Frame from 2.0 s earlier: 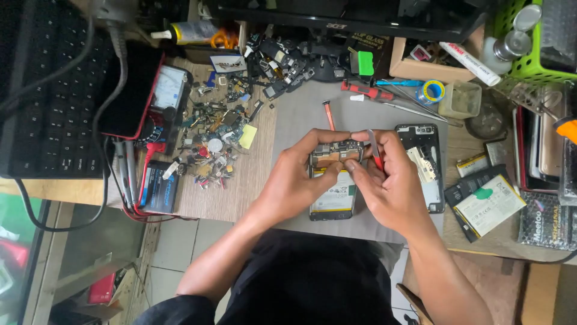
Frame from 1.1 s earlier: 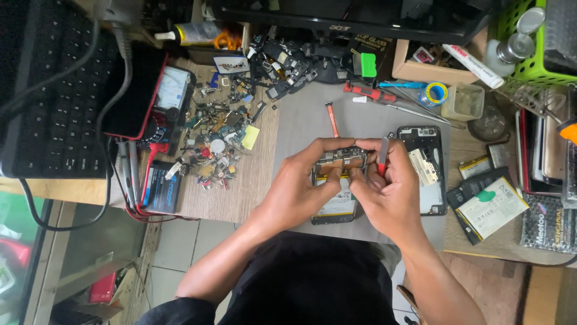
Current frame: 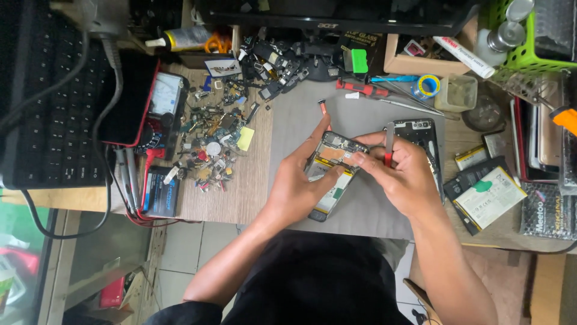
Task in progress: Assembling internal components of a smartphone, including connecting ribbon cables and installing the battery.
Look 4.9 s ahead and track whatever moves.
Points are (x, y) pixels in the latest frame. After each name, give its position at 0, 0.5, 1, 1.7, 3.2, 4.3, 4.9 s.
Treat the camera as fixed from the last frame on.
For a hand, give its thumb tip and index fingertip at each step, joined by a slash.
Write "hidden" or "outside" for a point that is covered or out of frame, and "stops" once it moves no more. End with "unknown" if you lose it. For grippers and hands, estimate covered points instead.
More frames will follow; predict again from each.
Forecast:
opened smartphone chassis with battery: (331, 175) (333, 176) (336, 169) (329, 166) (330, 167) (339, 189) (342, 191)
metal tweezers with red grip: (389, 153) (387, 156) (387, 159) (380, 156) (366, 154) (374, 167) (374, 169)
left hand: (338, 171)/(326, 119) (340, 166)/(319, 116) (349, 190)/(349, 168) (345, 186)/(341, 161) (339, 139)/(334, 146) (347, 158)/(341, 161) (346, 167)/(340, 164)
right hand: (354, 157)/(353, 143) (359, 157)/(358, 144) (359, 160)/(359, 152) (354, 155)/(352, 148) (345, 152)/(341, 146) (352, 177)/(351, 162) (354, 178)/(353, 174)

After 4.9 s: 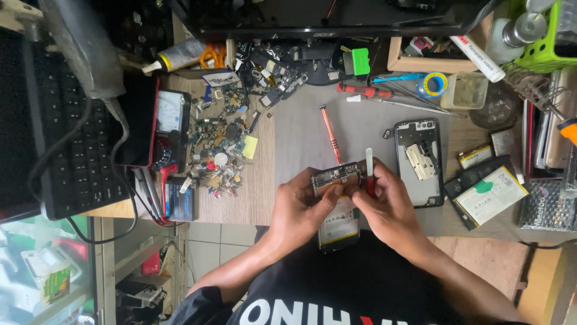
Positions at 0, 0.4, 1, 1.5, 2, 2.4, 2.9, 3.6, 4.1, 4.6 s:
opened smartphone chassis with battery: (338, 206) (336, 206) (337, 209) (341, 212) (338, 199) (350, 174) (352, 169) (351, 173) (345, 193) (346, 224)
metal tweezers with red grip: (371, 181) (370, 184) (373, 191) (378, 197) (379, 179) (407, 151) (409, 153) (406, 158) (417, 166) (419, 189)
left hand: (340, 190)/(336, 184) (347, 190)/(343, 176) (347, 202)/(344, 183) (350, 210)/(338, 199) (344, 194)/(335, 185) (361, 171)/(346, 154) (362, 167)/(348, 159) (354, 170)/(349, 163) (337, 159)/(355, 137) (344, 200)/(353, 183)
right hand: (351, 190)/(350, 185) (344, 190)/(347, 186) (348, 198)/(347, 187) (355, 205)/(355, 191) (355, 191)/(353, 176) (370, 162)/(375, 151) (374, 162)/(376, 148) (374, 167)/(375, 152) (395, 170)/(400, 128) (376, 189)/(369, 173)

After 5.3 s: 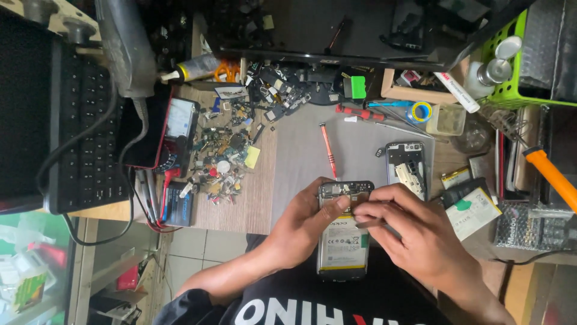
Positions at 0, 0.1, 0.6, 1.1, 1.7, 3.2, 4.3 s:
metal tweezers with red grip: (372, 222) (365, 217) (376, 215) (400, 198) (391, 195) stops
left hand: (346, 199)/(360, 206) (345, 199)/(346, 212) (349, 203)/(334, 223) (350, 205)/(343, 222) (351, 201)/(367, 192) (357, 213)/(367, 197) (364, 214)/(371, 198)
right hand: (365, 222)/(360, 210) (366, 213)/(362, 209) (367, 215)/(363, 202) (363, 212)/(369, 185) (360, 211)/(364, 180) (364, 212)/(367, 182) (364, 213)/(369, 184)

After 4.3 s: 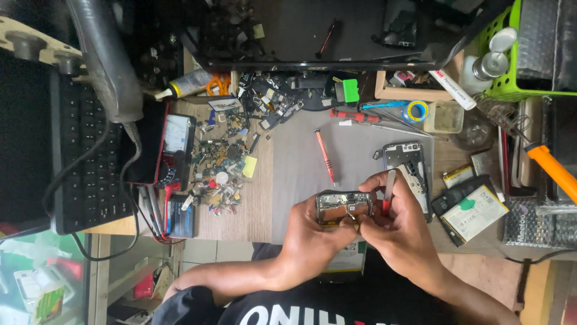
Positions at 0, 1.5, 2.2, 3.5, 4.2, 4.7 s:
opened smartphone chassis with battery: (343, 231) (341, 233) (322, 209) (304, 198) (310, 211) (313, 226)
metal tweezers with red grip: (386, 201) (376, 244) (398, 197) (356, 190) stops
left hand: (357, 224)/(364, 207) (344, 203)/(361, 204) (312, 177)/(331, 180) (297, 180)/(324, 155) (306, 194)/(330, 170) (312, 212)/(333, 194)
right hand: (359, 221)/(362, 192) (394, 218)/(362, 217) (385, 199)/(390, 184) (326, 203)/(324, 195) (334, 215)/(337, 208) (337, 230)/(338, 223)

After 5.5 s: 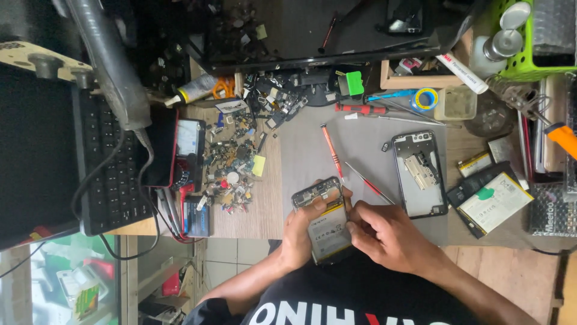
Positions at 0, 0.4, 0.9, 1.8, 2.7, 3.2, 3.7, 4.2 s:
left hand: (321, 200)/(348, 194) (323, 201)/(352, 199) (332, 211)/(344, 196) (339, 209)/(351, 194) (341, 208)/(351, 194) (328, 200)/(347, 193) (326, 204)/(332, 194) (329, 200)/(344, 180)
right hand: (349, 226)/(362, 232) (352, 230)/(370, 236) (357, 213)/(358, 192) (357, 215)/(354, 207) (360, 214)/(358, 209) (363, 214)/(352, 203) (347, 210)/(344, 198) (350, 204)/(349, 198)

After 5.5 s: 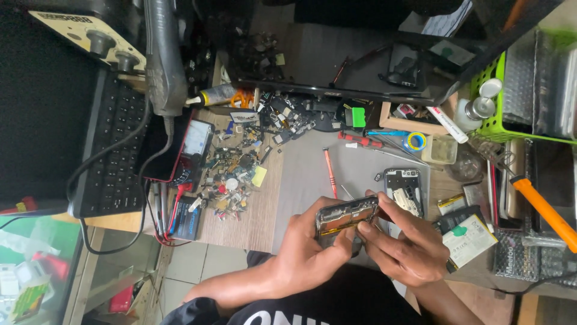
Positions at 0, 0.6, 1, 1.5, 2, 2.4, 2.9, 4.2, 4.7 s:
opened smartphone chassis with battery: (346, 229) (348, 231) (352, 235) (346, 225) (341, 225) (336, 228) stops
left hand: (351, 231)/(353, 213) (353, 232)/(355, 216) (357, 238)/(356, 218) (350, 227)/(346, 210) (345, 223)/(357, 204) (339, 220)/(346, 213) (336, 218)/(353, 201) (338, 214)/(346, 198) (341, 208)/(348, 192)
right hand: (370, 226)/(366, 223) (370, 229)/(365, 225) (381, 232)/(369, 227) (357, 230)/(360, 213) (354, 234)/(356, 212) (347, 233)/(353, 215) (350, 232)/(352, 213) (347, 225)/(353, 211) (361, 219)/(368, 184)

